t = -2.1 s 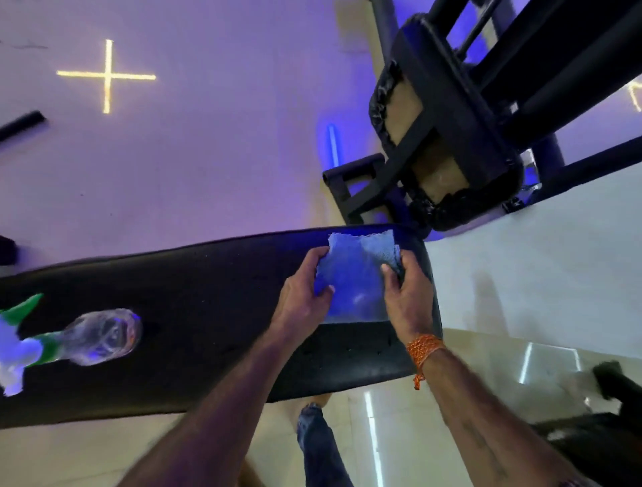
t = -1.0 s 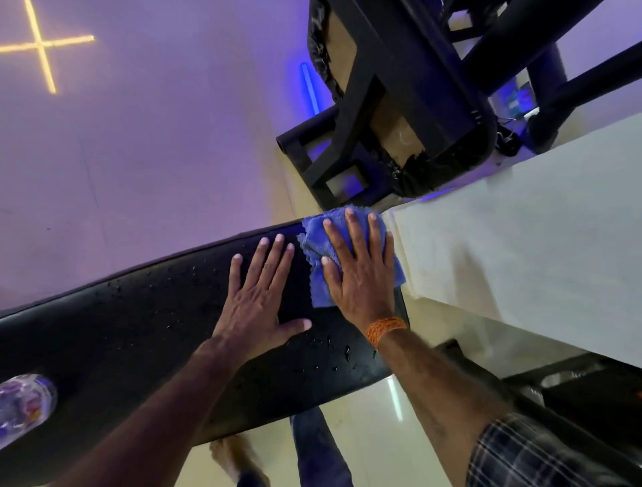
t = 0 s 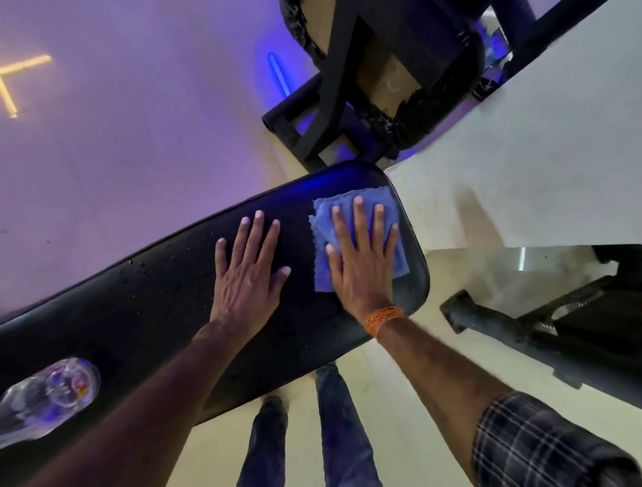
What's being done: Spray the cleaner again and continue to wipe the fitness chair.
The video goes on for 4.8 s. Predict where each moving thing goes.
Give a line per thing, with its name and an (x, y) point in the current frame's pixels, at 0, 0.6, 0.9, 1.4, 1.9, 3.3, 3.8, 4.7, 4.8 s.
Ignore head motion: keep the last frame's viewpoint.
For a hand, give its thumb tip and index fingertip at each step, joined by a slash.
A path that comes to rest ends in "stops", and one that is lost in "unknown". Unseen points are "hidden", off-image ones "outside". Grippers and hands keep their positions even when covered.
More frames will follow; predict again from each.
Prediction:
blue cloth: (358, 238) (296, 219) (282, 223) (294, 209) (314, 219) (376, 237) (392, 249) (393, 295) (371, 316)
left hand: (283, 268)/(270, 222) (247, 253)/(226, 218) (241, 258)/(217, 224) (236, 261)/(212, 226) (235, 280)/(215, 242) (323, 286)/(305, 246) (361, 280)/(341, 241) (330, 324)/(319, 284) (327, 328)/(317, 288)
right hand: (332, 241)/(342, 206) (272, 235)/(259, 201) (262, 236)/(241, 207) (271, 222)/(266, 187) (300, 223)/(302, 188) (361, 242)/(367, 207) (380, 258)/(377, 224) (381, 304)/(389, 271) (352, 328)/(358, 293)

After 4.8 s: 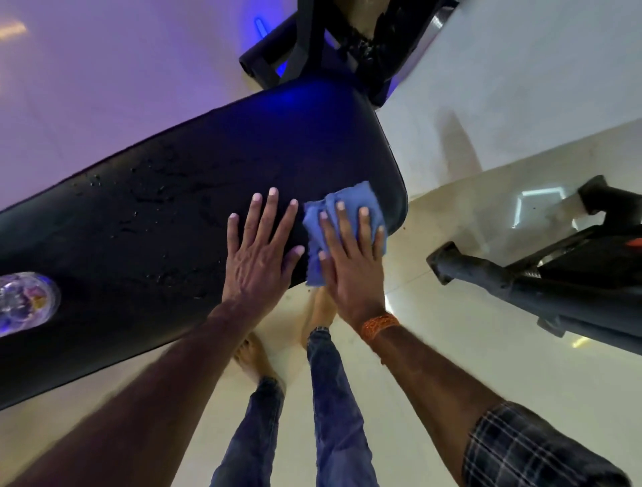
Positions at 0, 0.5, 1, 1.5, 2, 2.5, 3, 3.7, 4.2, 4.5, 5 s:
blue cloth: (344, 232) (316, 242) (285, 229) (260, 225) (240, 157) (193, 145) (156, 169) (132, 178) (110, 188) (97, 206) (106, 221)
left hand: (297, 243)/(286, 203) (241, 274)/(227, 232) (215, 268)/(195, 227) (197, 239)/(165, 200) (192, 221)/(160, 185) (156, 219)/(112, 192) (140, 235)/(93, 211) (138, 262)/(87, 243) (145, 271)/(90, 268) (150, 278)/(95, 281) (154, 281)/(97, 289)
right hand: (324, 245)/(330, 209) (299, 251)/(310, 216) (270, 239)/(271, 203) (243, 247)/(230, 211) (222, 173)/(214, 132) (184, 155)/(157, 122) (152, 187)/(116, 162) (120, 203)/(93, 171) (113, 208)/(74, 194) (105, 224)/(60, 220) (124, 253)/(79, 243)

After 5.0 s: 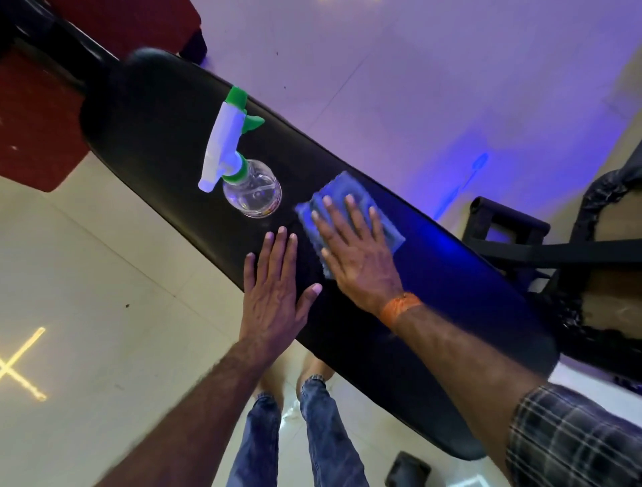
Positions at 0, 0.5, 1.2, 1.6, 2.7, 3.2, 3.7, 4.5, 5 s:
blue cloth: (348, 223) (352, 263) (368, 266) (378, 214) (371, 265) (343, 272) (340, 244) (321, 305) (375, 358)
left hand: (316, 280)/(287, 237) (321, 272)/(296, 239) (369, 234)/(358, 226) (359, 228)/(358, 220) (310, 300)/(292, 249) (296, 288)/(275, 239) (284, 294)/(267, 240) (269, 285)/(268, 240) (287, 311)/(300, 272)
right hand: (328, 246)/(321, 211) (367, 271)/(373, 234) (403, 241)/(405, 241) (415, 218)/(417, 214) (348, 264)/(350, 228) (309, 277)/(316, 235) (317, 243)/(319, 207) (293, 300)/(312, 268) (363, 342)/(396, 326)

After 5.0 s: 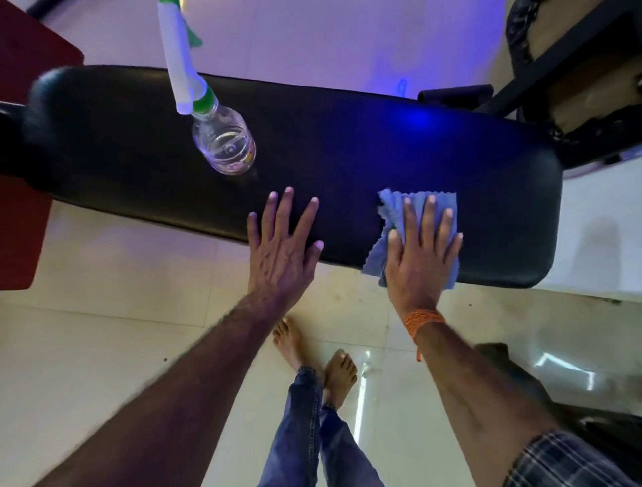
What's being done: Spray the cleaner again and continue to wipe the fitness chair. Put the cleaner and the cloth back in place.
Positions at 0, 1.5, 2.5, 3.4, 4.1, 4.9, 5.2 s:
blue cloth: (414, 238) (297, 214) (301, 220) (318, 188) (314, 220) outside hidden
left hand: (316, 240)/(308, 199) (218, 214)/(207, 180) (222, 210)/(216, 183) (268, 212)/(259, 190) (253, 162)/(190, 157) unknown
right hand: (396, 231)/(417, 201) (276, 209)/(292, 177) (291, 227)/(296, 192) (302, 185)/(313, 152) (300, 191)/(293, 196) outside/(529, 385) unknown

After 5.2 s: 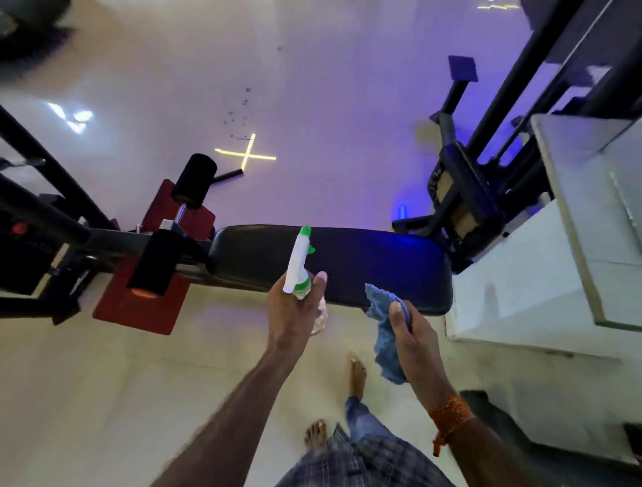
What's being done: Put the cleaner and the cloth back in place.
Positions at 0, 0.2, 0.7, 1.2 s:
blue cloth: (387, 331) (430, 354) outside outside
clear spray bottle with white and green nozzle: (304, 288) (328, 307) (548, 290) outside
left hand: (322, 276)/(313, 289) (347, 294)/(337, 311) (585, 284)/(566, 291) outside
right hand: (392, 305)/(379, 312) (439, 327)/(419, 329) outside outside

